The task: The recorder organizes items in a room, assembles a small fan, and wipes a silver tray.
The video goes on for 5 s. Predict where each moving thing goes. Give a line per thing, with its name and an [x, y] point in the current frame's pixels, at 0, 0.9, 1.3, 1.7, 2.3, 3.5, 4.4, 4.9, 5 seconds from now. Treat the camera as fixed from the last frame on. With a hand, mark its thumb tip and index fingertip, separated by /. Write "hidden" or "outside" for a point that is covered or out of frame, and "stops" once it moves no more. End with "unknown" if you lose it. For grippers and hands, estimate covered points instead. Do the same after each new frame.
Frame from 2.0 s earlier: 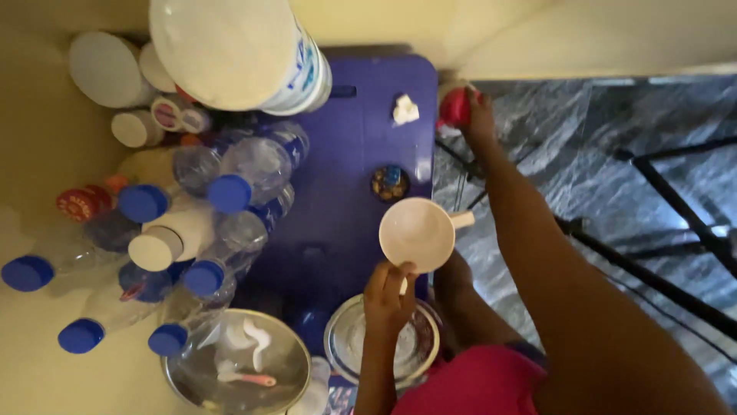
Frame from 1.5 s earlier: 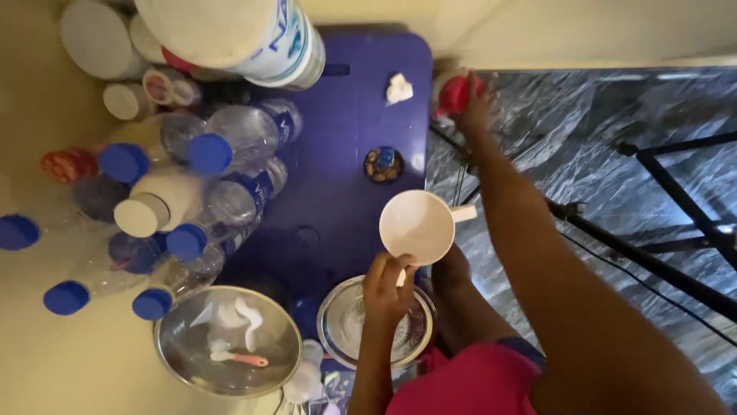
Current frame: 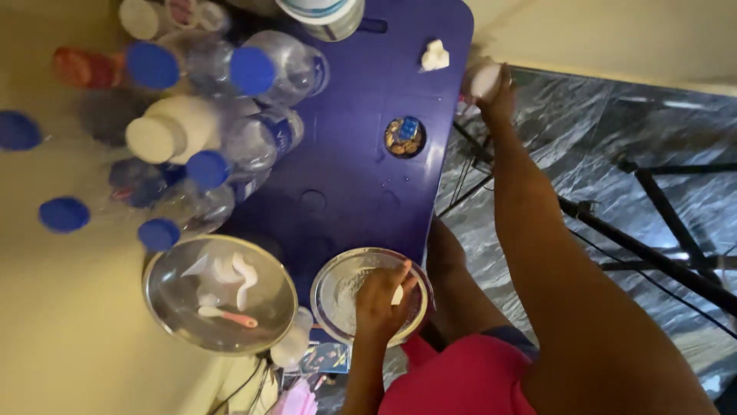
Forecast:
small white-capped bottle: [397, 295] outside outside outside [311, 395] [291, 411] [283, 413] [289, 414] [290, 412]
round silver tray: [368, 296] [368, 296] [368, 296] [368, 296] [368, 296] [301, 217] [141, 382] [220, 249] [235, 233]
clear baby bottle: [291, 341] [291, 341] [292, 327] [285, 320] [263, 262] [263, 262] [263, 262] hidden hidden
left hand: [412, 278]/[406, 262] outside outside outside [318, 384]/[312, 384] [296, 398]/[290, 398] [286, 401]/[278, 402] [292, 403]/[284, 403] [294, 401]/[285, 401]
right hand: [477, 95]/[508, 56] [350, 343]/[344, 321] [307, 345]/[275, 340] [297, 348]/[276, 334] [341, 260]/[334, 246] [369, 200]/[367, 200] [200, 346]/[201, 358] [292, 221]/[290, 221] [307, 212]/[305, 211]

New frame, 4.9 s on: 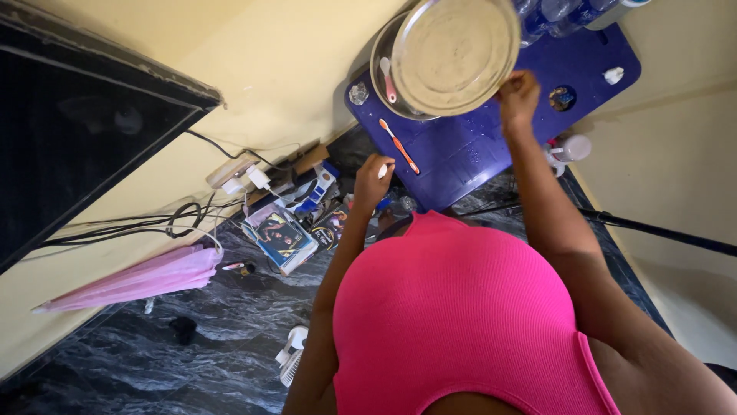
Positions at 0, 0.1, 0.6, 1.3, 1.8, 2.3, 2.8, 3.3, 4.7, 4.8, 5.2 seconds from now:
small white-capped bottle: [382, 171] [383, 170] [377, 128] [361, 119] [398, 176] [485, 287] outside outside outside outside outside
round silver tray: [455, 53] [444, 63] [417, 75] [407, 75] [427, 66] [427, 66] [427, 66] hidden hidden hidden hidden
left hand: [393, 165]/[391, 160] [394, 166]/[392, 159] [385, 128]/[380, 99] [376, 121]/[368, 102] [416, 183]/[416, 153] [490, 315]/[525, 291] outside outside outside outside outside
right hand: [503, 77]/[505, 75] [488, 91]/[490, 89] [455, 103]/[458, 103] [446, 107]/[456, 106] [438, 186]/[454, 169] [463, 282]/[482, 268] outside outside outside outside outside

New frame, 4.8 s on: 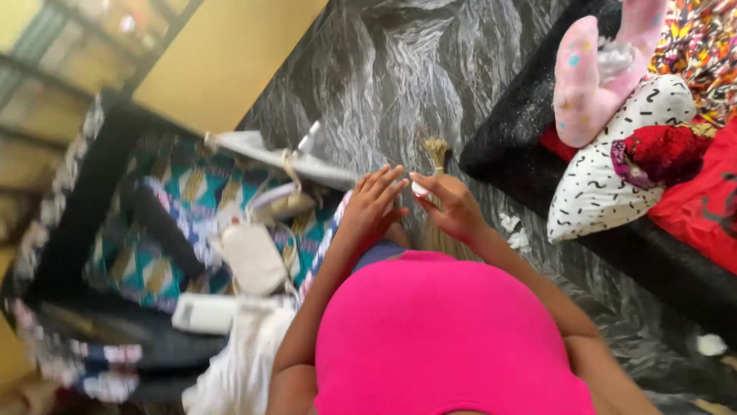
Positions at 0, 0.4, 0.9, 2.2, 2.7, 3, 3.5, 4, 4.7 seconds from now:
small white-capped bottle: [419, 188] [435, 11] outside outside outside hidden hidden hidden hidden
left hand: [407, 212]/[406, 180] [413, 33]/outside outside outside outside outside outside outside outside
right hand: [419, 200]/[413, 176] [434, 30]/outside outside outside outside outside outside outside outside

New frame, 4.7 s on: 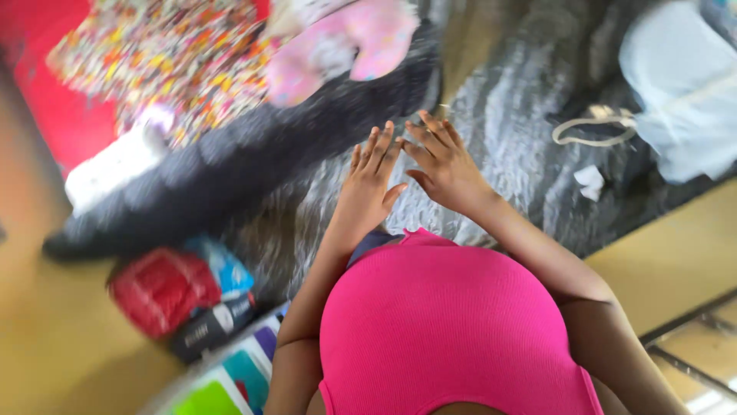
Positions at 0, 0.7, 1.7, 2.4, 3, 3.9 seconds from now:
left hand: [406, 185]/[399, 139] outside outside outside outside outside
right hand: [411, 174]/[405, 144] outside outside outside outside outside

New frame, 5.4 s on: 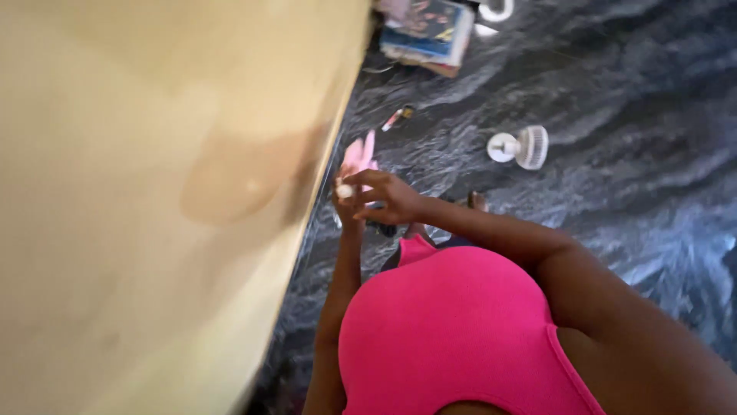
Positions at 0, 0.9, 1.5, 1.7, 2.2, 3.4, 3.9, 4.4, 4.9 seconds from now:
folded pink umbrella-style net: [356, 167] [696, 197] outside outside outside hidden outside outside outside
left hand: [362, 177]/[349, 168] outside outside outside outside unknown
right hand: [358, 221]/[343, 204] [641, 195]/[657, 182] outside outside outside outside outside outside outside

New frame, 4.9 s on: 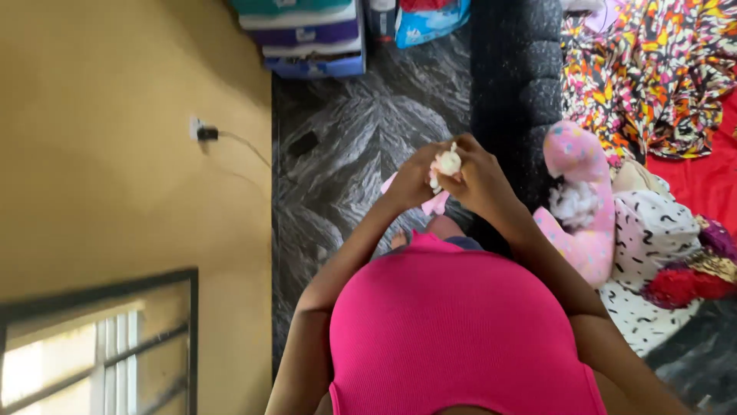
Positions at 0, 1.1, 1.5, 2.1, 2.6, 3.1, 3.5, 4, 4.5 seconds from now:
folded pink umbrella-style net: [440, 173] outside outside outside outside outside stops
left hand: [451, 176]/[450, 149] outside outside outside outside outside outside [465, 20]/[505, 26] [423, 190]/[457, 220]
right hand: [435, 170]/[440, 157] outside outside outside outside outside outside [476, 15]/[509, 17] [437, 190]/[453, 221]

